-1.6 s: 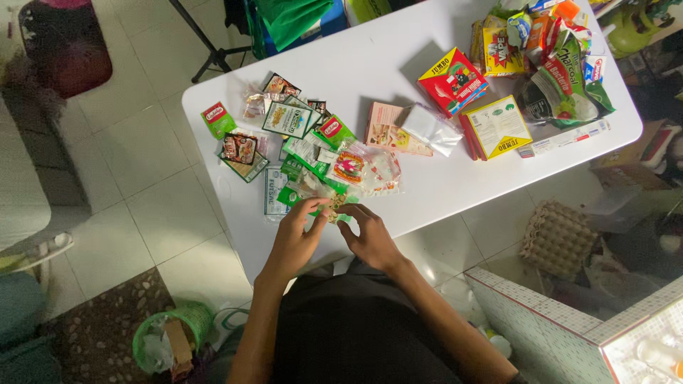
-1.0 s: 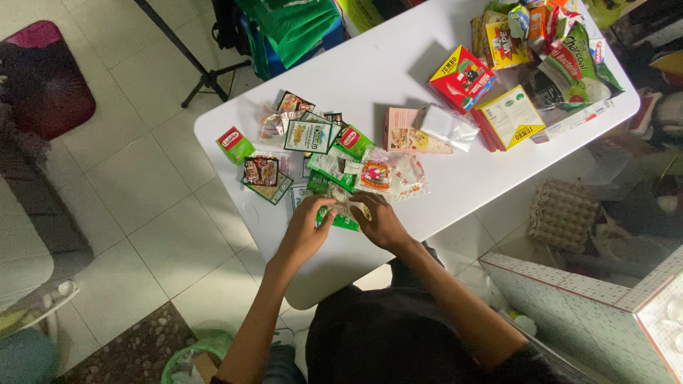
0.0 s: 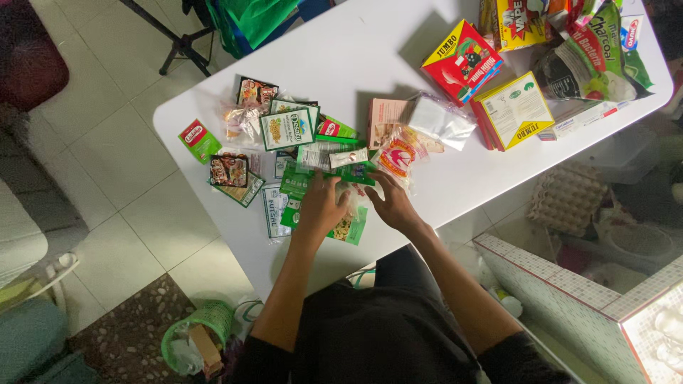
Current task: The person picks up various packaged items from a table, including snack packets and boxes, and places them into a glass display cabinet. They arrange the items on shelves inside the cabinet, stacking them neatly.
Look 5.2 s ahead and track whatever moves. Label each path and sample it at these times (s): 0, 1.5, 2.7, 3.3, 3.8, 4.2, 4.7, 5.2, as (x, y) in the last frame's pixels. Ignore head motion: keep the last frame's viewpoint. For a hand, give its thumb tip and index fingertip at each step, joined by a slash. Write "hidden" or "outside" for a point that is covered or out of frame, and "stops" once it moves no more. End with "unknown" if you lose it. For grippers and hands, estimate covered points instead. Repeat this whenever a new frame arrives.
pink Kharisma hand glove box: (397, 121) (389, 112) (394, 129) (382, 143) (366, 179) (357, 204) (367, 208) (400, 227)
clear sachet with orange swallow logo: (396, 157) (405, 152) (435, 145) stops
left hand: (348, 194)/(337, 177) (387, 148)/(378, 138) (383, 153)/(367, 135) (347, 171)/(331, 145) (323, 193)/(320, 183) (306, 192)/(314, 193) (326, 200)/(312, 192) (354, 211)/(354, 197)
right hand: (367, 190)/(369, 174) (424, 153)/(436, 141) (422, 164)/(438, 144) (424, 178)/(443, 159) (419, 187)/(432, 175) (405, 199)/(416, 180) (415, 201)/(426, 182) (447, 223)/(452, 209)

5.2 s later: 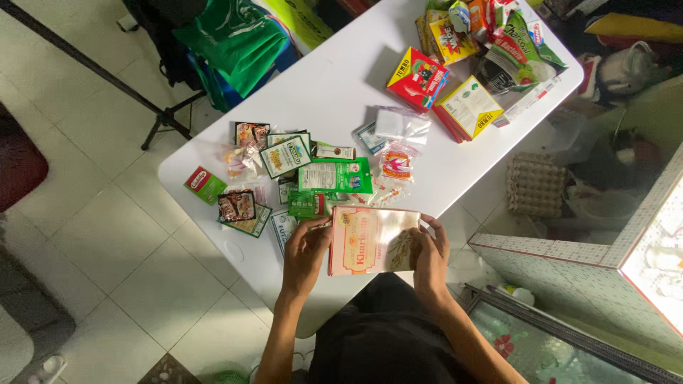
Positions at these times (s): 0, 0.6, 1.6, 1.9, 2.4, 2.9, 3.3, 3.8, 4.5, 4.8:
pink Kharisma hand glove box: (374, 241) (413, 278) (508, 351) (522, 360) (569, 369) (604, 352) (620, 343) (621, 316) (557, 323) (535, 348)
left hand: (330, 231)/(329, 219) (400, 274)/(397, 244) outside/(564, 353) (555, 381)/(569, 356) (617, 383)/(650, 375) (622, 331)/(668, 342) (634, 286)/(681, 305) (648, 258)/(663, 249) (639, 272)/(652, 272) (530, 269)/(549, 253)
right hand: (417, 233)/(420, 220) (452, 260)/(450, 244) (512, 331)/(514, 308) (533, 353)/(538, 331) (569, 362)/(569, 343) (611, 371)/(619, 362) outside (616, 382)/outside outside outside

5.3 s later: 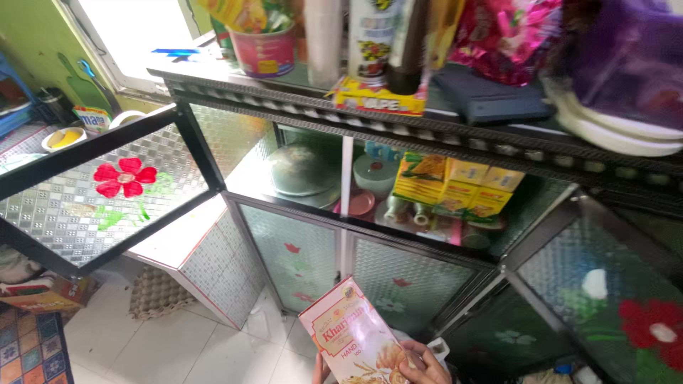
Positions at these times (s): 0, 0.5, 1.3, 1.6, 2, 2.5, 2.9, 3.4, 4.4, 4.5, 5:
pink Kharisma hand glove box: (355, 339) (418, 323) (477, 272) (473, 245) (473, 225) (480, 214) (482, 208) (491, 197) (504, 180) stops
left hand: (320, 338)/(343, 322) (411, 372)/(377, 336) (459, 327)/(441, 284) (448, 296)/(438, 264) (441, 270)/(439, 246) (448, 256)/(447, 236) (450, 243)/(448, 224) (463, 222)/(460, 206) (480, 200)/(470, 187) (482, 200)/(472, 187) (479, 192)/(478, 182)
right hand: (403, 360)/(402, 344) (460, 366)/(461, 338) (497, 336)/(512, 304) (490, 303)/(509, 275) (482, 281)/(504, 259) (487, 269)/(509, 249) (489, 255)/(512, 236) (499, 235)/(521, 222) (488, 206)/(533, 203) stops

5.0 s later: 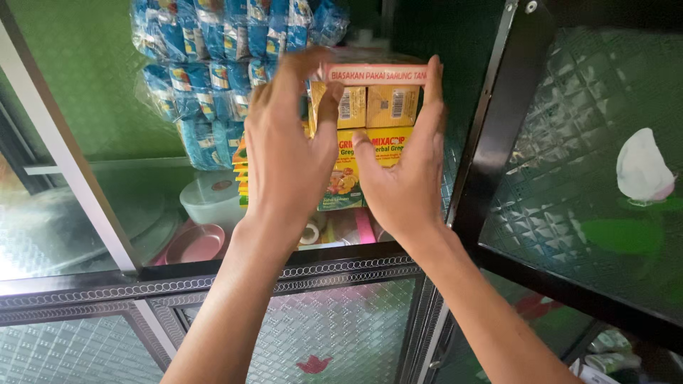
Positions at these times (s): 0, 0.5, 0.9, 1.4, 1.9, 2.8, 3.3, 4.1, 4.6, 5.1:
pink Kharisma hand glove box: (376, 67) (371, 66) (376, 70) (374, 72) (389, 74) stops
left hand: (334, 88)/(322, 62) (327, 90)/(318, 60) (329, 102)/(317, 61) (336, 143)/(326, 100) (340, 159)/(336, 111) (357, 189)/(358, 155) (383, 191)/(388, 145) outside/(535, 346) outside unknown
right hand: (362, 132)/(443, 61) (363, 131)/(434, 62) (358, 144)/(434, 68) (358, 151)/(428, 82) (356, 154)/(421, 86) (369, 187)/(401, 137) (410, 197)/(391, 158) (603, 163)/(478, 141) outside unknown

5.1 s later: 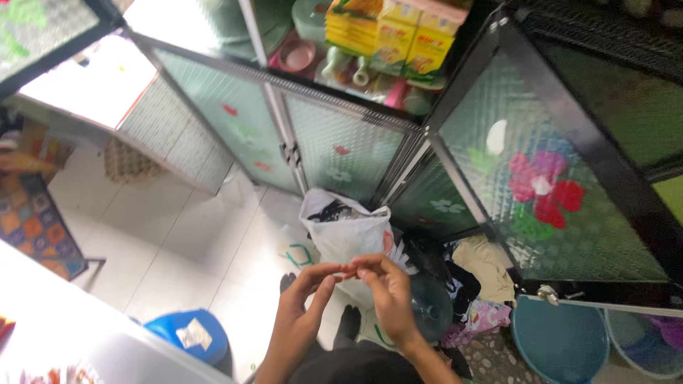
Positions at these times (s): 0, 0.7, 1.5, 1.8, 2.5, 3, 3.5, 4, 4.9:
clear plastic packet with small red prints: hidden (92, 328) (92, 328) (92, 328) (92, 328) (92, 328) (92, 328) (92, 328) (108, 323)
left hand: (332, 281)/(340, 268) (268, 297)/(275, 282) (133, 340)/(145, 325) (127, 330)/(138, 315) (72, 351)/(84, 337) (53, 353)/(64, 339) (39, 362)/(48, 353) (75, 344)/(81, 339) (118, 317)/(113, 328)
right hand: (363, 271)/(353, 265) (312, 275)/(302, 272) (184, 301)/(179, 301) (173, 297)/(169, 298) (132, 312)/(129, 314) (104, 312)/(104, 314) (80, 315)/(80, 319) (105, 313)/(108, 315) (109, 312)/(104, 306)

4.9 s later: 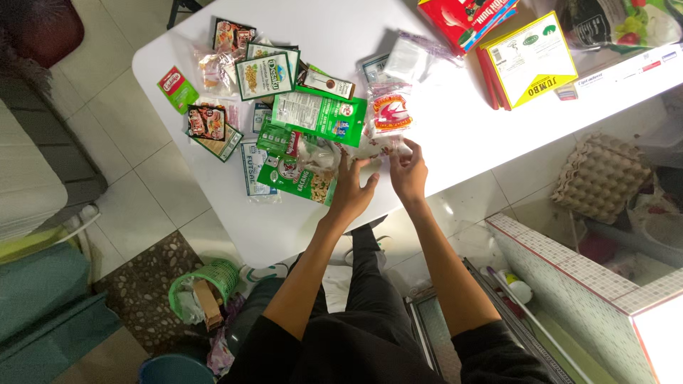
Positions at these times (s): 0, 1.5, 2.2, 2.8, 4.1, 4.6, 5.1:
clear plastic packet with small red prints: (379, 149) (398, 177) (432, 246) (411, 315) outside outside outside
left hand: (378, 177)/(369, 161) (384, 209)/(381, 195) (381, 223)/(397, 222) (369, 307)/(376, 294) (354, 345)/(363, 323) outside/(379, 339) outside/(387, 380)
right hand: (393, 152)/(405, 141) (425, 195)/(411, 196) (488, 285)/(466, 274) (475, 357)/(462, 325) outside/(384, 378) outside outside

